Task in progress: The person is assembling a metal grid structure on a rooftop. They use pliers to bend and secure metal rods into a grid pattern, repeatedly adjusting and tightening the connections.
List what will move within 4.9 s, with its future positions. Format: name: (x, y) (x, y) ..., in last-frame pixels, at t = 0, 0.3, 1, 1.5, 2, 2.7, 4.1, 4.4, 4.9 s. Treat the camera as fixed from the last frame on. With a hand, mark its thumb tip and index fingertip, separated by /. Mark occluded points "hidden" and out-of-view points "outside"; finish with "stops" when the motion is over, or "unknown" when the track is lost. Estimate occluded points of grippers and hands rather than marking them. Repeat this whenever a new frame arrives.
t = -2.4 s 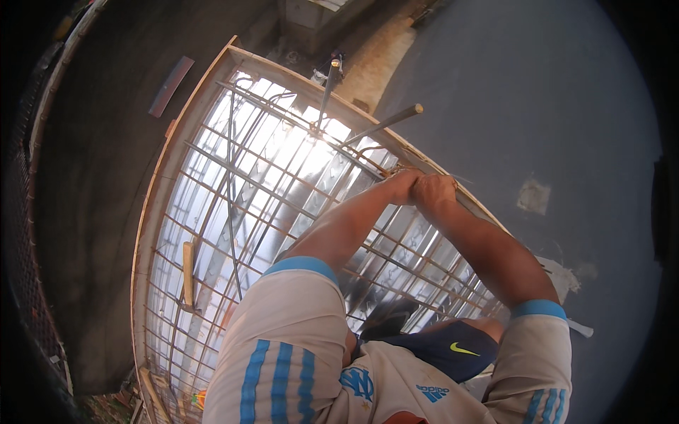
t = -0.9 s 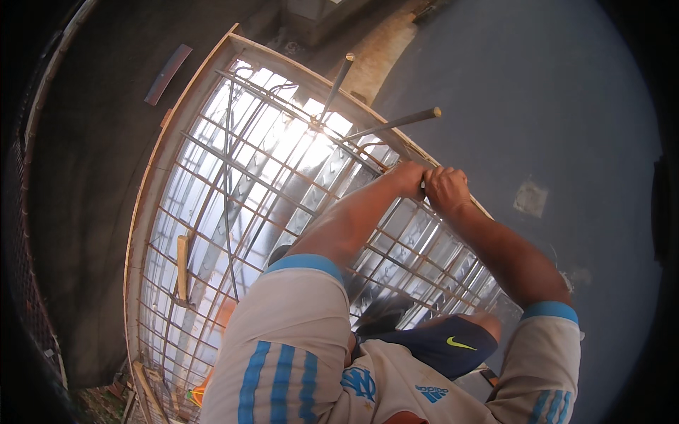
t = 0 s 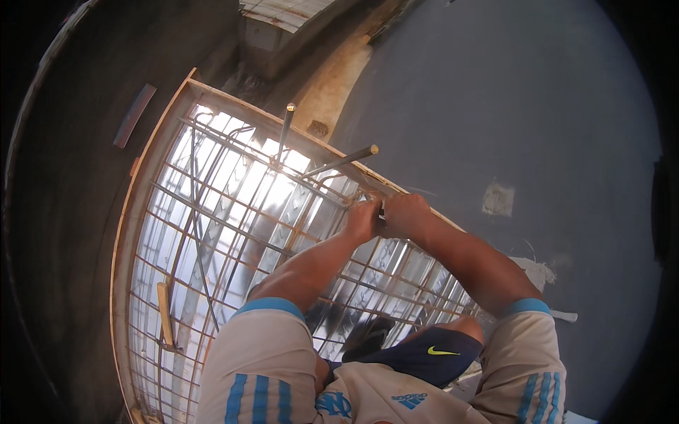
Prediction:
black-handled pincer pliers: (380, 211) (379, 210) (388, 223) (386, 218) (388, 229) (373, 238) (362, 260) stops
thin piece of tie wire: hidden hidden hidden hidden hidden hidden (297, 225) (295, 227) (324, 235)
left hand: (382, 222)/(374, 211) (383, 214)/(380, 205) (385, 226)/(381, 208) (386, 219)/(387, 204) (381, 227)/(380, 214) (357, 231)/(355, 227) (265, 205)/(264, 207) (254, 199)/(253, 201) (324, 227)/(317, 227)
right hand: (389, 221)/(392, 212) (400, 221)/(400, 212) (387, 236)/(399, 242) (402, 224)/(402, 213) (386, 233)/(400, 241) (383, 256)/(383, 269) (343, 243)/(328, 246) (330, 255)/(330, 259) (333, 235)/(333, 234)

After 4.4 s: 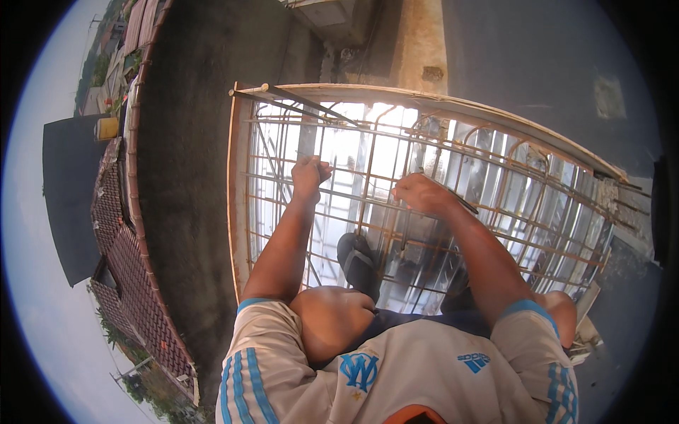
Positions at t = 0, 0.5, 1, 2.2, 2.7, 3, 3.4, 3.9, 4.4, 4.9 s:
thin piece of tie wire: (358, 173) (384, 174) (388, 179) (361, 127) (365, 128) (367, 128) (373, 132) (371, 135) (365, 137) (365, 136)
left hand: (316, 159)/(319, 160) (380, 165)/(379, 167) (384, 180)/(385, 182) (359, 148)/(351, 137) (362, 138)/(357, 132) (361, 135)/(360, 135) (363, 137)/(370, 139) (364, 137)/(371, 138) (362, 133)/(371, 136) (361, 143)/(367, 147)
right hand: (392, 193)/(399, 198) (389, 171)/(394, 170) (397, 176)/(403, 180) (383, 111)/(384, 108) (374, 116)/(374, 119) (374, 114)/(376, 116) (377, 130)/(377, 128) (371, 137)/(372, 131) (365, 137)/(372, 136) (370, 129)/(374, 128)

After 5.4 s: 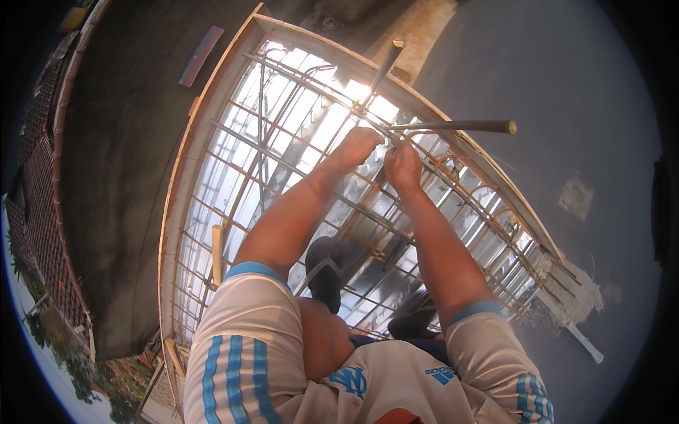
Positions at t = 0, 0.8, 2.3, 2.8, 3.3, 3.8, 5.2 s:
black-handled pincer pliers: hidden hidden (432, 217) (455, 194) (424, 201) (395, 181) (391, 181)
left hand: (382, 141)/(384, 144) (383, 153)/(383, 152) (380, 142)/(378, 144) (443, 185)/(435, 180) (424, 159)/(426, 173) (381, 154)/(380, 158) (387, 148)/(386, 153)
right hand: (391, 149)/(393, 141) (387, 142)/(383, 142) (428, 229)/(441, 227) (454, 212)/(455, 214) (420, 214)/(410, 210) (399, 208)/(399, 187) (394, 177)/(386, 179)

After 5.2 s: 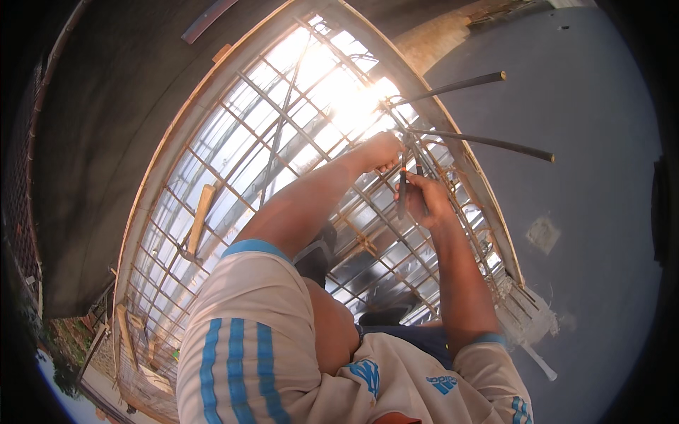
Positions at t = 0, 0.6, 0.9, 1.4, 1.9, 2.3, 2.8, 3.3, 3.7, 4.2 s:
left hand: (402, 147)/(397, 152) (422, 155)/(419, 160) (402, 146)/(399, 140) (411, 175)/(426, 164) (413, 177)/(426, 159) (410, 180)/(426, 159) (420, 170)/(429, 165) (413, 176)/(427, 161) (416, 171)/(431, 169) (392, 169)/(404, 134)
right hand: (409, 174)/(400, 175) (407, 202)/(422, 193) (406, 188)/(402, 196) (425, 185)/(404, 188) (409, 197)/(419, 200) (423, 184)/(403, 185) (411, 198)/(428, 193) (420, 183)/(407, 185) (408, 208)/(427, 195) (411, 185)/(400, 187)

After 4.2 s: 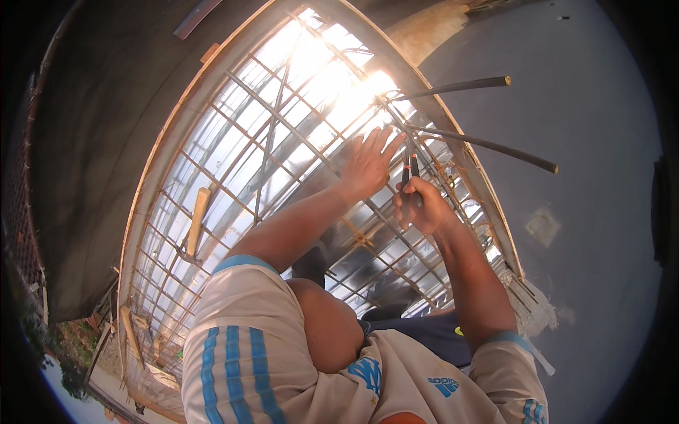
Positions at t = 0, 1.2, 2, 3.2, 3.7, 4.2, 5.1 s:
black-handled pincer pliers: (410, 172) (413, 174) (422, 178) (401, 207) (385, 205) (379, 204) (383, 210)
left hand: (389, 168)/(401, 132) (406, 168)/(411, 156) (423, 168)/(424, 175) (388, 146)/(384, 139) (403, 131)/(394, 131) (385, 140)/(377, 139) (398, 136)/(392, 136)
right hand: (408, 186)/(398, 188) (427, 198)/(402, 184) (415, 193)/(435, 193) (405, 258)/(389, 238) (390, 260)/(381, 243) (390, 258)/(381, 245) (387, 257)/(382, 252)

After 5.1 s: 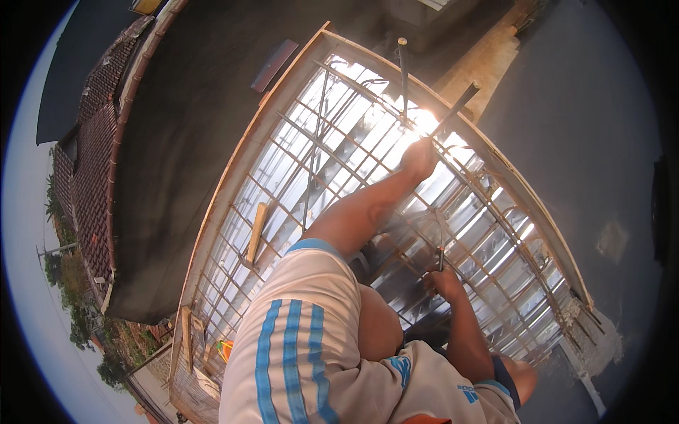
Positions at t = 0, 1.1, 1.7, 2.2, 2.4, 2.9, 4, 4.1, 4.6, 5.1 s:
black-handled pincer pliers: (433, 233) (425, 219) (408, 202) (423, 228) stops
short scrap of tie wire: hidden hidden hidden (454, 203) (467, 215) (468, 213) (433, 208) (430, 206) (438, 218) hidden
left hand: (428, 151)/(424, 153) (429, 158)/(424, 160) (396, 153)/(397, 154) (453, 198)/(457, 210) (466, 212)/(470, 215) (472, 214)/(469, 208) (427, 202)/(417, 207) (426, 199)/(416, 203) (407, 113)/(395, 90) (425, 44)/(433, 48)
right hand: (431, 277)/(429, 273) (421, 263)/(421, 259) (411, 240)/(416, 232) (462, 200)/(450, 195) (478, 205)/(468, 203) (469, 220)/(466, 220) (441, 216)/(438, 222) (437, 216)/(436, 223) (440, 223)/(439, 227) (480, 166)/(471, 170)

